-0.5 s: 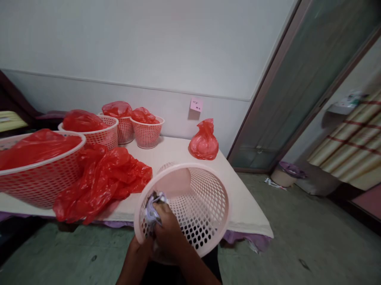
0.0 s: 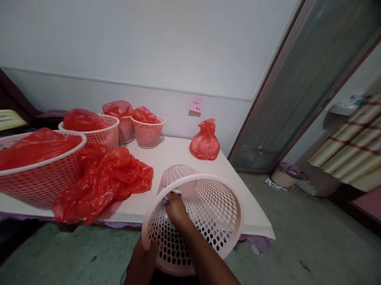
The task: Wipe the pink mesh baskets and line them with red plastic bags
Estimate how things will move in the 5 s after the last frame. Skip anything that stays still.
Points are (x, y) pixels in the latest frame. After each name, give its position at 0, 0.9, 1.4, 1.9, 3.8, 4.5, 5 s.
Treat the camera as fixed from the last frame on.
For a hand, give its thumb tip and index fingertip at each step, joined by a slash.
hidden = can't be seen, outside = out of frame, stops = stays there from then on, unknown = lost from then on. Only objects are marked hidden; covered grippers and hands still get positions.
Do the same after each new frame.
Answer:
pink mesh basket: (189, 210) (197, 212) (197, 216) (197, 219) (204, 215) (208, 204) (209, 222)
striped cleaning cloth: (170, 198) (183, 227) (170, 211) (185, 196) (174, 217) (179, 212) (192, 204)
right hand: (172, 203)/(166, 194) (175, 270)/(169, 236) (168, 230)/(166, 206) (183, 204)/(180, 199) (176, 234)/(171, 236) (175, 238)/(172, 217) (198, 206)/(195, 205)

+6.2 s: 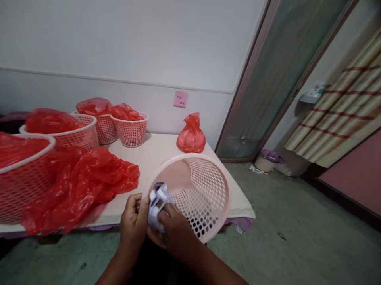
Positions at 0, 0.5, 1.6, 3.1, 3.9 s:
pink mesh basket: (186, 196) (188, 208) (186, 203) (189, 200) (191, 211)
striped cleaning cloth: (158, 206) (177, 184) (164, 218) (161, 201) (164, 228)
left hand: (147, 197)/(147, 199) (154, 201)/(154, 198) (146, 203)/(142, 209) (149, 202)/(151, 196) (150, 194)/(153, 186)
right hand: (154, 227)/(153, 215) (184, 186)/(184, 183) (174, 226)/(168, 225) (158, 219)/(155, 198) (170, 249)/(164, 241)

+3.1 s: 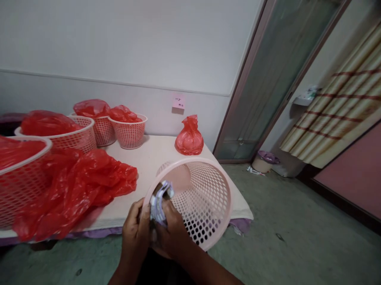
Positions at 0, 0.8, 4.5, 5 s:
pink mesh basket: (188, 202) (189, 212) (185, 223) (181, 223)
striped cleaning cloth: (160, 203) (163, 230) hidden (173, 191)
left hand: (147, 204)/(150, 198) (149, 196)/(152, 188) (148, 229)/(148, 217) (140, 224)/(139, 215)
right hand: (156, 222)/(153, 200) (169, 252)/(163, 244) unknown

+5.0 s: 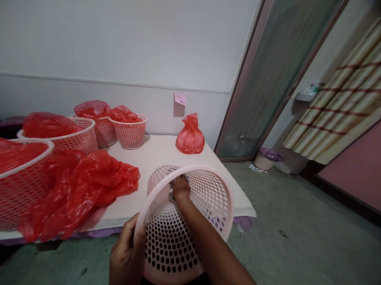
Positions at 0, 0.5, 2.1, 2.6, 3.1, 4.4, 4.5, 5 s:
pink mesh basket: (183, 222) (172, 210) (158, 193) (150, 182) (151, 197) (148, 170) (148, 169) (142, 168)
striped cleaning cloth: (174, 190) (156, 214) (205, 216) (212, 198) (156, 191) (164, 177) (166, 174) (188, 167)
left hand: (142, 224)/(141, 214) (127, 212)/(128, 205) (128, 232)/(115, 212) (152, 224)/(161, 212) (149, 234)/(151, 221) (154, 146)/(155, 149) (157, 145)/(158, 149) (170, 200)/(172, 185)
right hand: (177, 184)/(178, 174) (156, 216)/(150, 208) (207, 207)/(206, 199) (219, 196)/(219, 189) (161, 220)/(152, 193) (159, 196)/(159, 177) (155, 197)/(161, 176) (179, 174)/(184, 165)

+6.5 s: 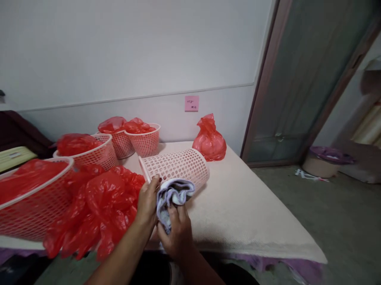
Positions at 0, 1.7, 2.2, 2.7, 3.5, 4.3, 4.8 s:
pink mesh basket: (176, 173) (165, 177) (165, 177) (165, 177) (163, 181) (153, 187) (163, 169)
striped cleaning cloth: (173, 199) (189, 183) (187, 184) (189, 183) (194, 182) (209, 183) (176, 201)
pile of loose red plastic bags: (98, 209) (105, 192) (109, 188) (113, 184) (112, 194) stops
left hand: (160, 175)/(163, 180) (126, 191)/(125, 183) unknown
right hand: (164, 223)/(164, 202) (178, 194)/(182, 188) (176, 195)/(180, 188) (179, 195)/(182, 188) (191, 197)/(188, 182) (199, 195)/(200, 182) (167, 221)/(167, 203)

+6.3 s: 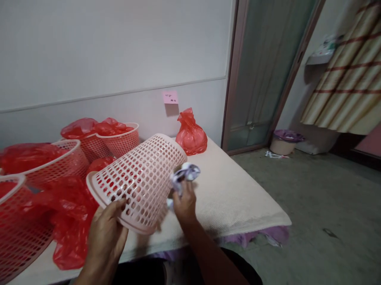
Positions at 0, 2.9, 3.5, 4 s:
pink mesh basket: (140, 182) hidden (153, 180) hidden
striped cleaning cloth: (183, 178) (174, 191) (173, 185) (166, 199)
right hand: (176, 194)/(174, 181) (164, 210)/(162, 196) (166, 207)/(163, 192) (165, 215)/(160, 199)

